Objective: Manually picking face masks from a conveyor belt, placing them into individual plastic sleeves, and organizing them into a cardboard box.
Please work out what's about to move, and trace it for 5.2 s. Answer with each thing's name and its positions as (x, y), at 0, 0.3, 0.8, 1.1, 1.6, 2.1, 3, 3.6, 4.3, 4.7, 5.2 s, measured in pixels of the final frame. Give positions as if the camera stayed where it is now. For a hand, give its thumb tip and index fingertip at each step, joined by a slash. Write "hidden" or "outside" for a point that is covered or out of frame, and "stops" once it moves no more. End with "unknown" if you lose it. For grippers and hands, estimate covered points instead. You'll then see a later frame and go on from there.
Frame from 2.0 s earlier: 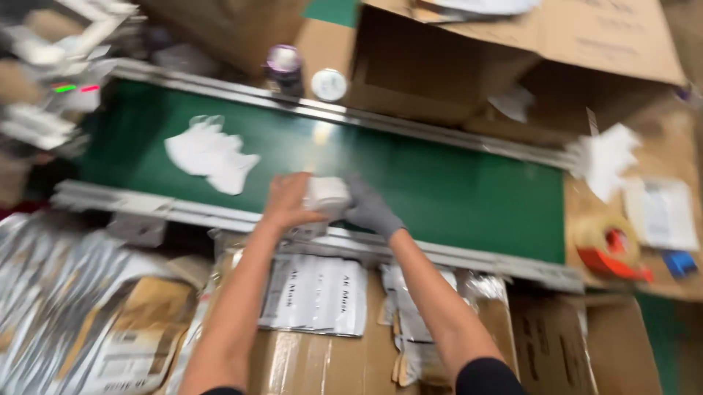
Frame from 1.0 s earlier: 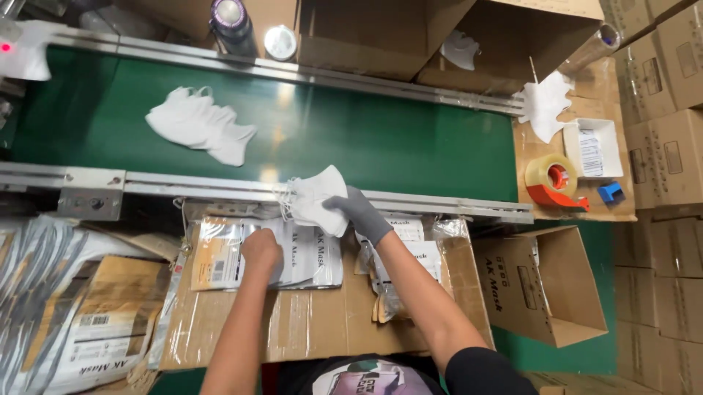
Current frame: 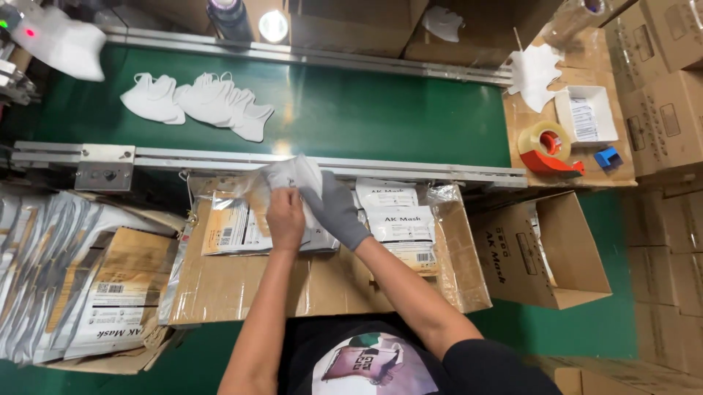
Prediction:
stack of white face masks: (299, 181) (318, 178) hidden hidden hidden hidden hidden hidden hidden hidden hidden
AK Mask plastic sleeve: (269, 187) (326, 152) (334, 224) (336, 251) (331, 237) (453, 215) hidden hidden hidden hidden hidden
pile of filled mask packets: (398, 225) (398, 225) (398, 225) (398, 225) (398, 225) (402, 225) (396, 235) (569, 256) (514, 251) (501, 263) (499, 255)
left hand: (297, 195)/(295, 195) (306, 186)/(292, 173) (317, 207)/(318, 203) (301, 190)/(297, 190) (279, 171)/(277, 175) (405, 237)/(392, 200) (367, 220)/(365, 204) unknown
right hand: (305, 195)/(316, 180) (326, 185)/(325, 182) (321, 206)/(320, 196) (320, 203)/(325, 194) (334, 234)/(340, 238) (420, 198)/(425, 196) (431, 223)/(432, 200) (601, 248)/(593, 236) (554, 276)/(551, 275) (510, 264)/(507, 265) (523, 230)/(525, 230)

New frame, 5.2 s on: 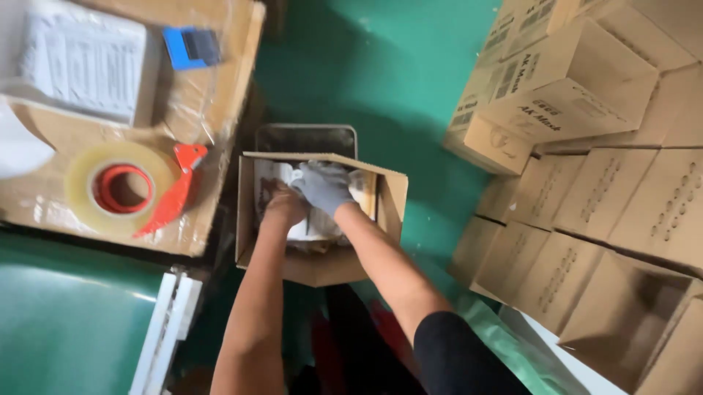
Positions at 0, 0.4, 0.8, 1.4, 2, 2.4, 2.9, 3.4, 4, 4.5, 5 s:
pile of filled mask packets: (316, 203) (332, 209) (329, 243) stops
left hand: (308, 208)/(294, 192) (313, 219)/(285, 182) (220, 366)/(219, 351) outside outside outside outside outside outside outside outside
right hand: (299, 188)/(307, 169) (345, 213)/(349, 193) (372, 329)/(375, 313) (168, 386)/(169, 359) outside/(0, 278) outside outside outside outside outside outside

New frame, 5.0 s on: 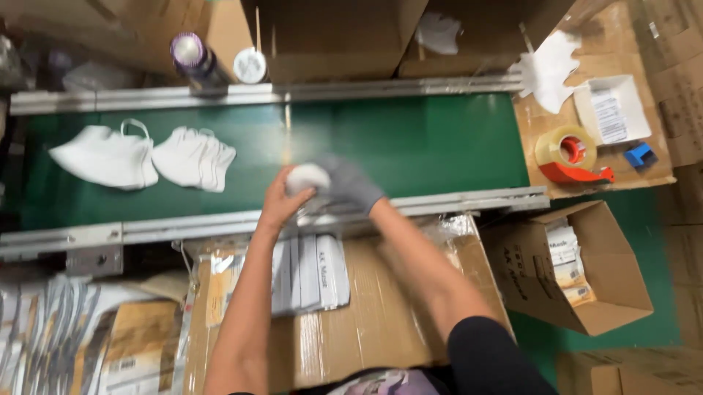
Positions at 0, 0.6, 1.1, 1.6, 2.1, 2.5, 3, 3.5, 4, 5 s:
stack of white face masks: (308, 181) (323, 230) (306, 289) (337, 259) hidden hidden hidden hidden hidden hidden
AK Mask plastic sleeve: (236, 285) (242, 293) (249, 307) (331, 217) (349, 280) (349, 309) (339, 313) (408, 266) (398, 257) (398, 257)
stack of white face masks: (194, 159) (194, 159) (194, 159) (194, 159) (194, 159) (194, 159) (194, 159) (194, 159) (194, 159) (329, 132)
AK Mask plastic sleeve: hidden hidden hidden (244, 328) (244, 328) (244, 328) (244, 328) (244, 328) (275, 296) (239, 253)
left hand: (310, 194)/(297, 170) (279, 271)/(279, 269) (283, 290)/(281, 288) (325, 294)/(315, 282) (344, 313)/(330, 299) (323, 283)/(324, 280) (313, 300)/(311, 303) (317, 328)/(308, 316) (266, 289)/(241, 288) (257, 162)/(247, 152)
right hand: (311, 197)/(309, 164) (333, 229)/(333, 210) (315, 276)/(310, 263) (339, 269)/(340, 253) (359, 289)/(356, 267) (365, 325)/(370, 308) (374, 332)/(377, 329) (422, 275)/(434, 241) (367, 286)/(370, 267) (326, 126)/(349, 137)

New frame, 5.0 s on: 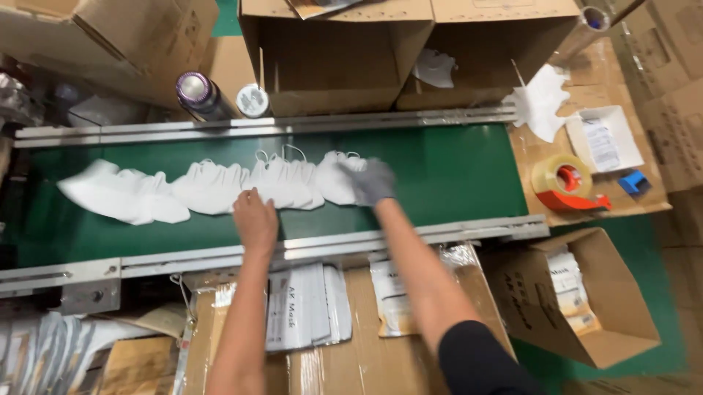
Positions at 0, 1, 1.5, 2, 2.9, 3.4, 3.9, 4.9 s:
stack of white face masks: (343, 179) (299, 192) (332, 176) (281, 199) (324, 237) (341, 293) (303, 349) (334, 348)
AK Mask plastic sleeve: (275, 311) (275, 311) (275, 311) (275, 311) (258, 322) (261, 335) (254, 368) (285, 366)
left hand: (271, 206)/(261, 196) (287, 191)/(264, 184) (248, 192)/(237, 191) (290, 219)/(270, 194) (291, 316)/(288, 314) (299, 311)/(296, 305) (304, 325)/(300, 321) (313, 333)/(312, 322)
right hand: (338, 170)/(360, 179) (308, 195)/(310, 175) (340, 182)/(348, 162) (303, 207)/(295, 174) (331, 232)/(331, 212) (348, 276)/(347, 255) (319, 317)/(314, 301) (341, 320)/(337, 301)

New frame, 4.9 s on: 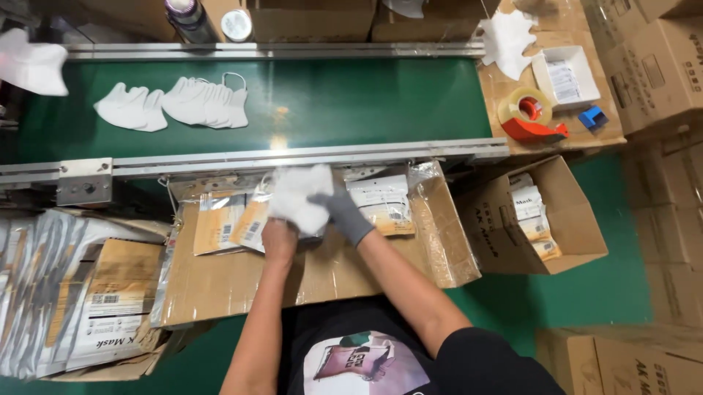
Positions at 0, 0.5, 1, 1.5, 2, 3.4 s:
stack of white face masks: (300, 197) (313, 205) (337, 179) hidden hidden hidden
AK Mask plastic sleeve: (258, 223) (287, 199) (334, 142) (328, 188) (326, 222) (386, 230)
left hand: (287, 218)/(287, 211) (295, 214)/(294, 211) (328, 190)/(316, 185) (327, 224)/(320, 222) (305, 189)/(303, 192) (289, 142)/(277, 129)
right hand: (310, 197)/(309, 187) (327, 202)/(325, 199) (340, 182)/(340, 173) (337, 197)/(332, 180) (327, 205)/(337, 200) (355, 134)/(357, 136)

